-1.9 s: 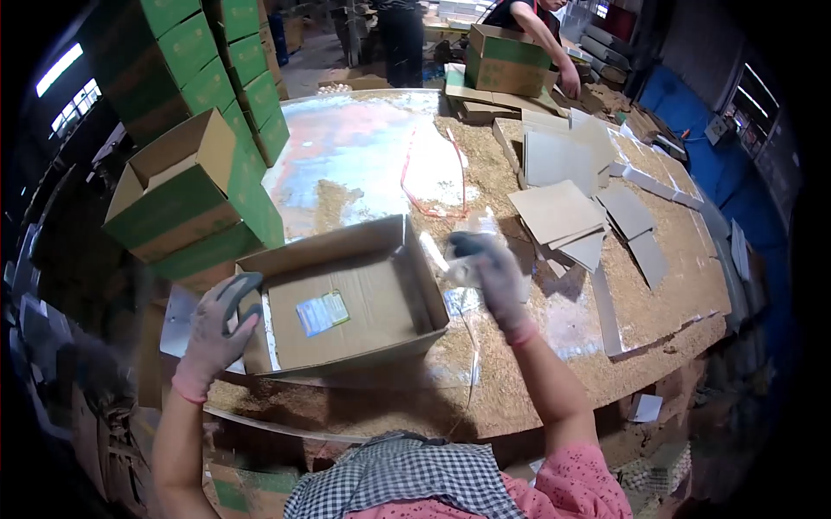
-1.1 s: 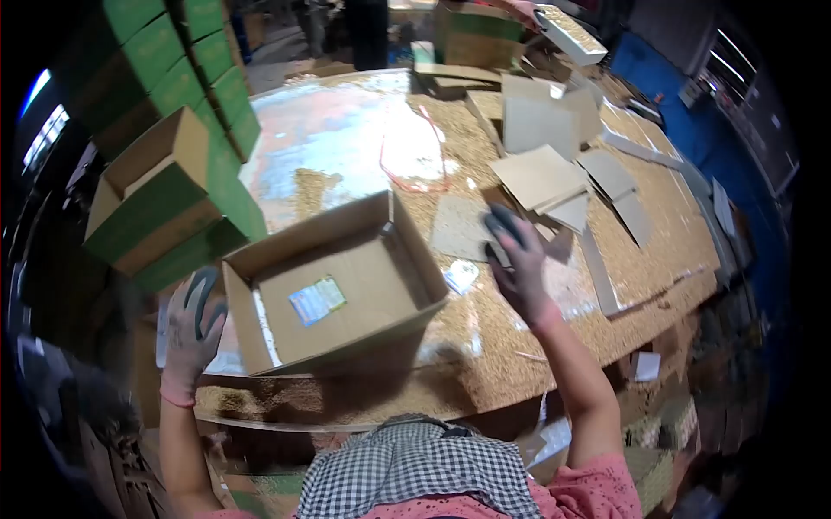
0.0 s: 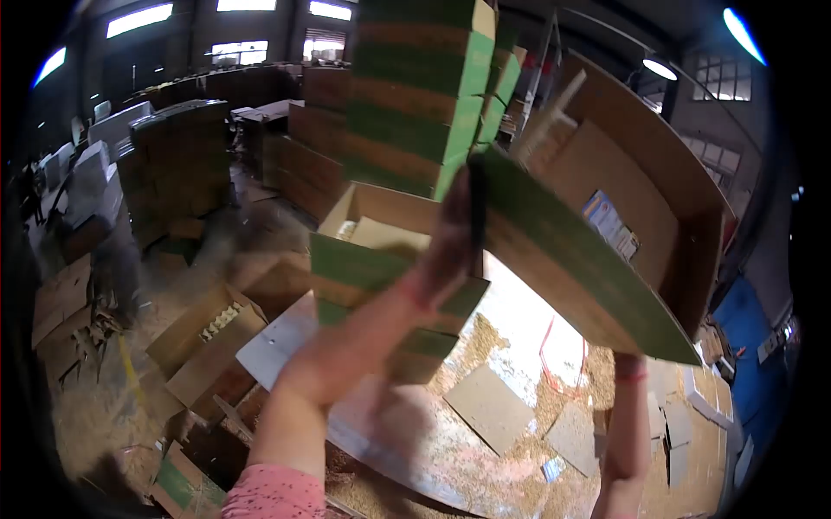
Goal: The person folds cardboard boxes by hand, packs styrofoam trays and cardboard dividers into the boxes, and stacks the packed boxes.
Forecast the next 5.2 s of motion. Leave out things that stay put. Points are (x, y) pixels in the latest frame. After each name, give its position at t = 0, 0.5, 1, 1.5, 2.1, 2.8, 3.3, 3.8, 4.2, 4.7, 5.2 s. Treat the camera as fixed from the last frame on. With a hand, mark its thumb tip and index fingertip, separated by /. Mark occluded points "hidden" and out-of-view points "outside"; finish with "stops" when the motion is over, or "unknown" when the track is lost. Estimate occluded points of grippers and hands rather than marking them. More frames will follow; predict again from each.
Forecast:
open green and brown box with leaflet inside: (600, 214) (435, 193) (393, 247) (393, 247) (393, 247) hidden hidden hidden hidden hidden hidden
stack of flattened green and brown boxes: hidden hidden hidden hidden (207, 507) (207, 507) (209, 510) outside outside outside (200, 498)
stained green and brown cardboard box: hidden hidden hidden hidden (203, 506) (203, 506) (206, 509) outside outside outside (196, 499)
left hand: (479, 212)/(469, 165) (312, 182)/(313, 167) (322, 262)/(323, 243) (263, 422)/(262, 408) outside outside outside outside outside outside outside
right hand: (589, 296)/(586, 288) (464, 250)/(473, 241) (496, 318)/(507, 309) (548, 464)/(553, 455) (471, 456)/(473, 439) (249, 517)/(264, 506) (252, 517)/(254, 511) outside outside outside/(201, 506) (208, 499)/(211, 496)

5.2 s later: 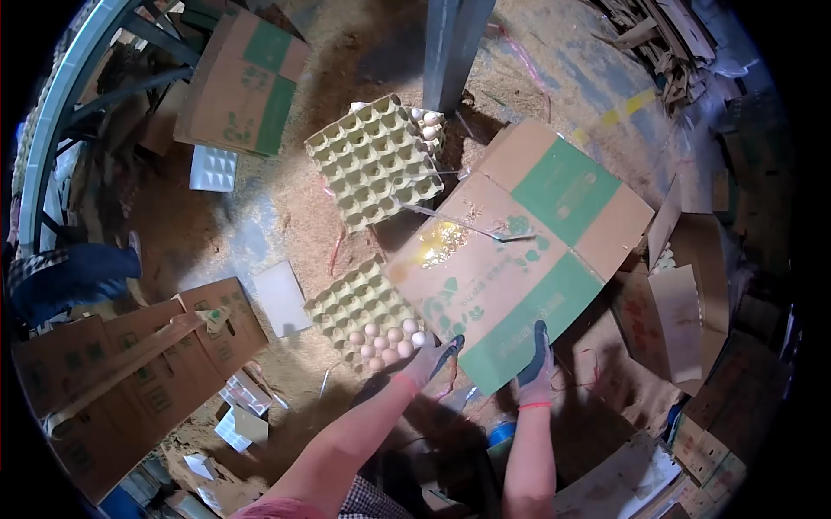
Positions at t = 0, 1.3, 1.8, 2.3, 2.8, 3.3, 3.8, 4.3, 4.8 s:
stack of flattened green and brown boxes: (519, 259) (438, 206) (455, 220) (467, 220) (585, 161) (504, 230) (501, 248) (515, 251) (526, 284)
stained green and brown cardboard box: (519, 256) (433, 202) (453, 216) (465, 216) (584, 155) (504, 226) (501, 244) (515, 247) (525, 285)
left hand: (452, 337)/(453, 328) (446, 213)/(437, 176) (447, 170)/(424, 140) (411, 141)/(388, 119) (320, 140)/(310, 130) (370, 183)/(358, 172) (430, 212)/(429, 212) unknown
right hand: (541, 332)/(538, 321) (445, 264)/(436, 257) (470, 291)/(458, 276) (499, 297)/(489, 272) (594, 269)/(598, 245) (542, 292)/(534, 283) (504, 322)/(522, 318) (510, 323)/(521, 330) (529, 366)/(519, 351)

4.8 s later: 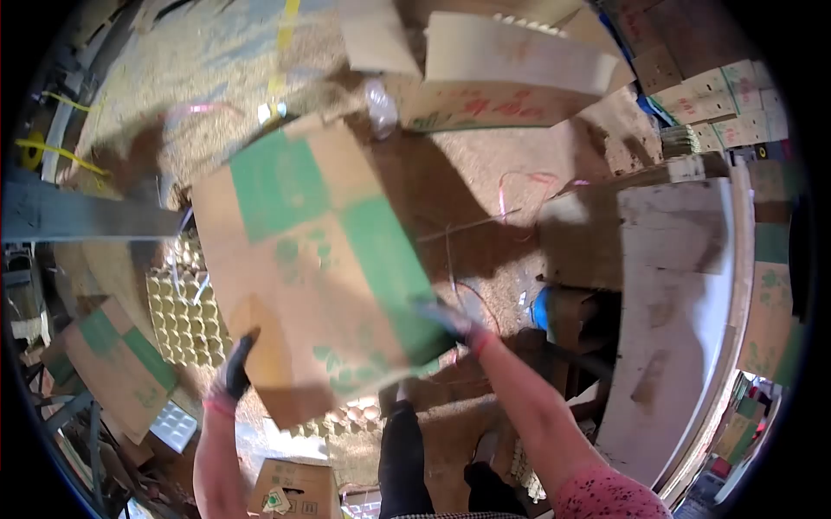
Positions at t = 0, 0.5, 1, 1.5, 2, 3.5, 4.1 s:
stack of flattened green and brown boxes: (318, 266) (415, 407) (641, 489) (694, 475) (688, 442) (628, 512) (628, 512)
stained green and brown cardboard box: (316, 270) (379, 475) (649, 500) (702, 480) (698, 447) (643, 510) (643, 510)
left hand: (244, 340)/(259, 330) (347, 499)/(348, 473) outside (700, 501)/(681, 485) unknown
right hand: (417, 309)/(410, 296) outside outside unknown

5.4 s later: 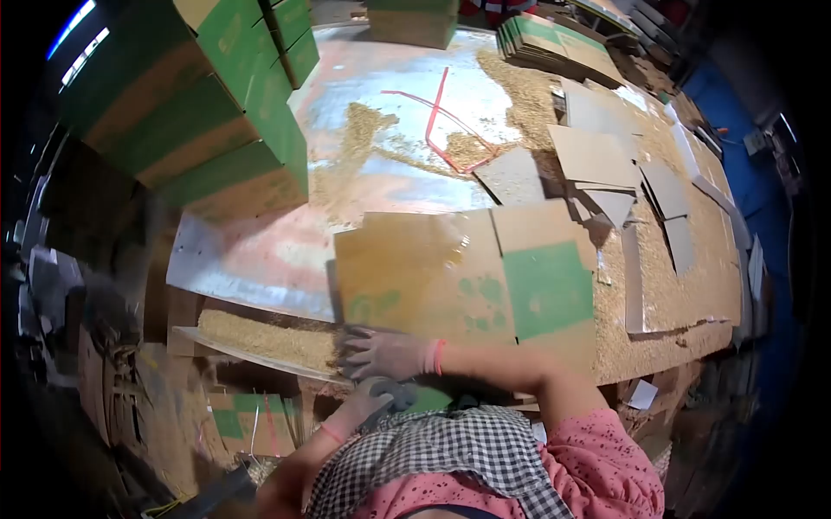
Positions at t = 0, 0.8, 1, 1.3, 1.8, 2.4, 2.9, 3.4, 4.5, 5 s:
stained green and brown cardboard box: (467, 305) (495, 293) (493, 290) (579, 220) (561, 268) (550, 256) (554, 267) (521, 256) (530, 282) (536, 285)
left hand: (394, 395)/(395, 389) (372, 259)/(373, 244) (412, 235)/(414, 225) (460, 178)/(396, 123) (468, 240)/(425, 206) (546, 251)/(493, 202) (601, 347)/(634, 335) (548, 268)/(568, 180) (429, 277)/(420, 238) (434, 273)/(442, 220)
right hand: (370, 371)/(355, 362) (602, 262)/(632, 263) (616, 271)/(623, 270) (710, 234)/(720, 203) (667, 307)/(696, 283) (715, 290)/(712, 273) (704, 159)/(727, 121) (642, 298)/(630, 276) (655, 310)/(663, 330) (700, 330)/(692, 314)

